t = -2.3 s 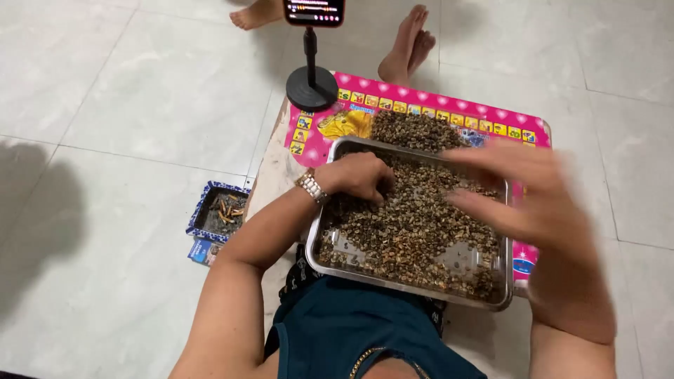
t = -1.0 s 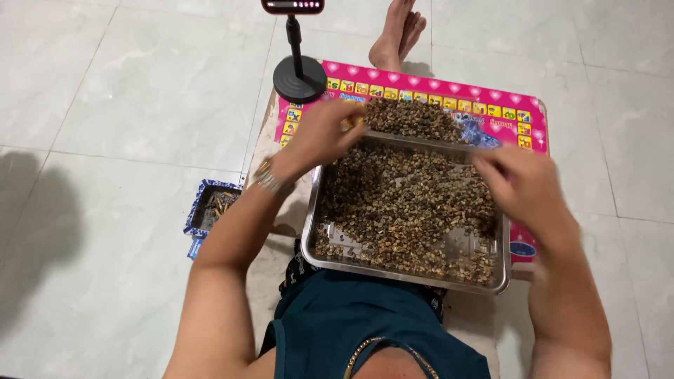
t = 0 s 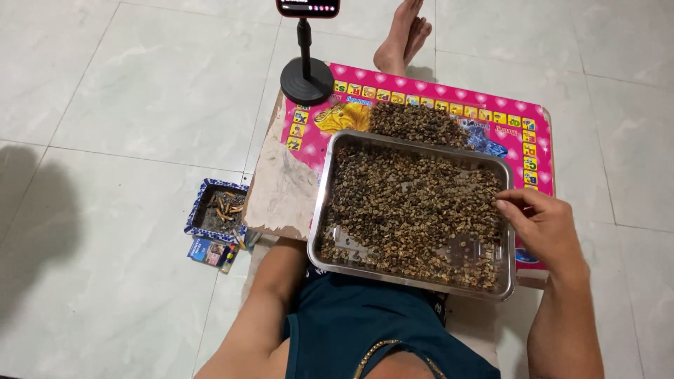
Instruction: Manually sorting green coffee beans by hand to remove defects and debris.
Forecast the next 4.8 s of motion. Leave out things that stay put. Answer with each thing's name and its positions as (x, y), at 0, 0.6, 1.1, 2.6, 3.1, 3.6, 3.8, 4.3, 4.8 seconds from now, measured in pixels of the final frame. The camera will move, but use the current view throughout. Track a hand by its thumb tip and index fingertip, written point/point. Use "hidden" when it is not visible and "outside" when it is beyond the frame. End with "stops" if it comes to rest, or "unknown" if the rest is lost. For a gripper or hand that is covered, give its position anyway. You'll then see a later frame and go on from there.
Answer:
left hand: (303, 243)/(299, 242) (301, 241)/(295, 226) (289, 252)/(281, 253) (395, 159)/(396, 163) (388, 179)/(381, 179) (405, 160)/(398, 164) (402, 164)/(399, 166) (397, 178)/(387, 183) (399, 192)/(404, 187)
right hand: (499, 208)/(499, 197) (494, 208)/(493, 197) (447, 197)/(445, 186) (413, 189)/(414, 183) (418, 180)/(417, 177) (439, 175)/(427, 173) (430, 168)/(423, 165) (413, 187)/(415, 185) (425, 172)/(421, 169)

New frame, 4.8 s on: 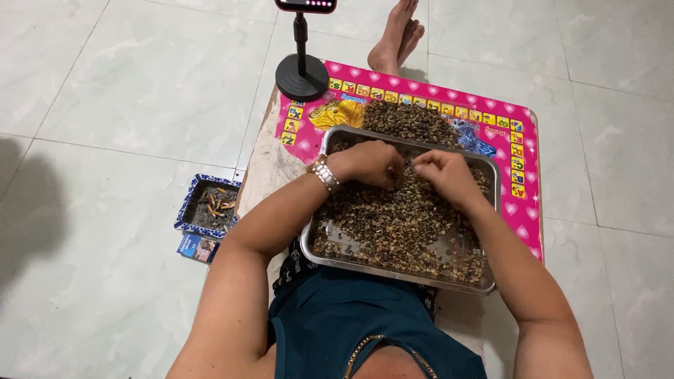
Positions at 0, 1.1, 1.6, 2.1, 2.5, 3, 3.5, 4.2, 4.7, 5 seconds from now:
left hand: (394, 186)/(399, 181) (424, 77)/(419, 87) (385, 189)/(391, 179) (381, 210)/(385, 206) (403, 184)/(407, 189) (389, 198)/(394, 188) (386, 205)/(390, 193) (396, 164)/(396, 162) (390, 172)/(393, 171) (387, 194)/(390, 191)
right hand: (420, 168)/(415, 164) (407, 179)/(415, 179) (432, 125)/(432, 115) (402, 218)/(399, 207) (410, 189)/(407, 187) (410, 191)/(411, 188) (407, 193)/(408, 191) (409, 188)/(405, 186) (400, 198)/(405, 184) (400, 206)/(402, 199)

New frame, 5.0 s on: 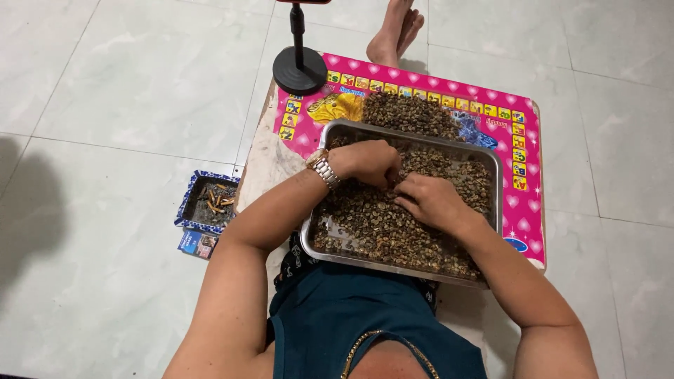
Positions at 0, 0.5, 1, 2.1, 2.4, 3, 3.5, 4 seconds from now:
left hand: (385, 188)/(389, 184) (385, 186)/(387, 185) (395, 170)/(398, 173) (402, 174)/(392, 176) (396, 149)/(390, 160) (390, 196)/(384, 197) (400, 174)/(397, 170) (388, 185)/(383, 187)
right hand: (399, 199)/(401, 192) (406, 184)/(401, 181) (396, 194)/(400, 184) (414, 169)/(412, 173) (417, 163)/(415, 165) (407, 192)/(404, 179) (420, 172)/(421, 176) (415, 169)/(414, 167)

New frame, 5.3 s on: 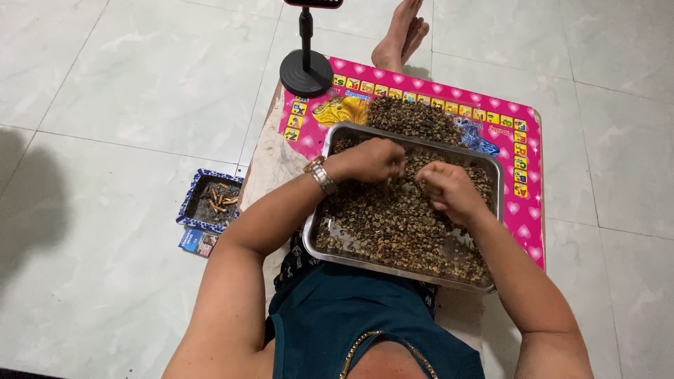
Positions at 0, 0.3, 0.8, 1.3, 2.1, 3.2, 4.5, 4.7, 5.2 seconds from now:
left hand: (402, 171)/(394, 173) (406, 154)/(394, 160) (389, 210)/(389, 202) (403, 177)/(393, 179) (385, 210)/(385, 207) (407, 135)/(388, 152) (383, 180)/(387, 167) (380, 202)/(385, 187) (386, 207)/(386, 204)
right hand: (425, 177)/(420, 178) (399, 203)/(402, 193) (435, 167)/(432, 172) (404, 203)/(408, 194) (424, 184)/(419, 183) (402, 203)/(401, 202) (431, 140)/(429, 130) (418, 201)/(419, 184) (403, 211)/(401, 208)

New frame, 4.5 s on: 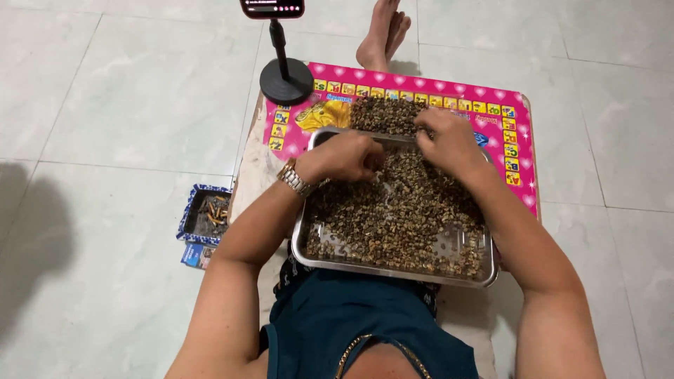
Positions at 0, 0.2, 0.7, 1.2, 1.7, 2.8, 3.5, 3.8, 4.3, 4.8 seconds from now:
left hand: (373, 182)/(376, 168) (372, 204)/(377, 188) (379, 209)/(379, 205) (385, 193)/(387, 190) (372, 204)/(376, 198) (396, 100)/(399, 90) (373, 206)/(376, 201) (386, 191)/(382, 190) (379, 179)/(377, 179) (397, 110)/(395, 107)
right hand: (419, 137)/(416, 126) (411, 199)/(410, 182) (396, 211)/(394, 207) (398, 202)/(394, 200) (395, 205)/(395, 200) (426, 109)/(425, 102) (408, 212)/(406, 206) (404, 194)/(404, 193) (418, 114)/(421, 107) (399, 201)/(396, 184)

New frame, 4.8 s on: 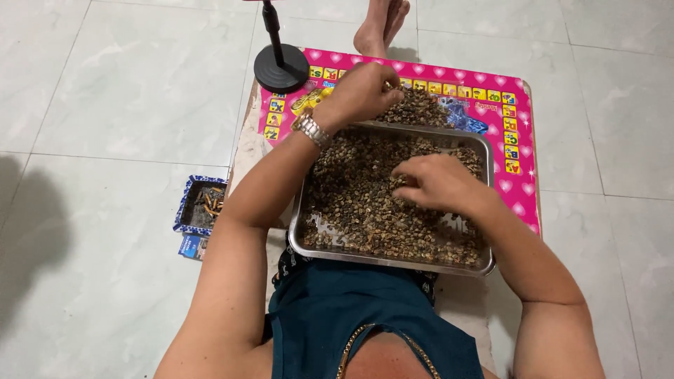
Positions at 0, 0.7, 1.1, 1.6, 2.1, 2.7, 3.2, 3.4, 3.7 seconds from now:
left hand: (397, 97)/(395, 95) (375, 197)/(378, 190) (382, 173)/(376, 182) (394, 129)/(392, 137) (382, 140)/(386, 133) (361, 217)/(374, 194) (348, 211)/(376, 191) (370, 176)/(372, 179) (388, 157)/(382, 161)
right hand: (399, 190)/(396, 173) (395, 202)/(389, 192) (400, 179)/(397, 164) (403, 185)/(404, 181) (394, 195)/(395, 186) (416, 208)/(422, 172) (411, 236)/(398, 197) (403, 192)/(397, 178) (404, 162)/(401, 152)

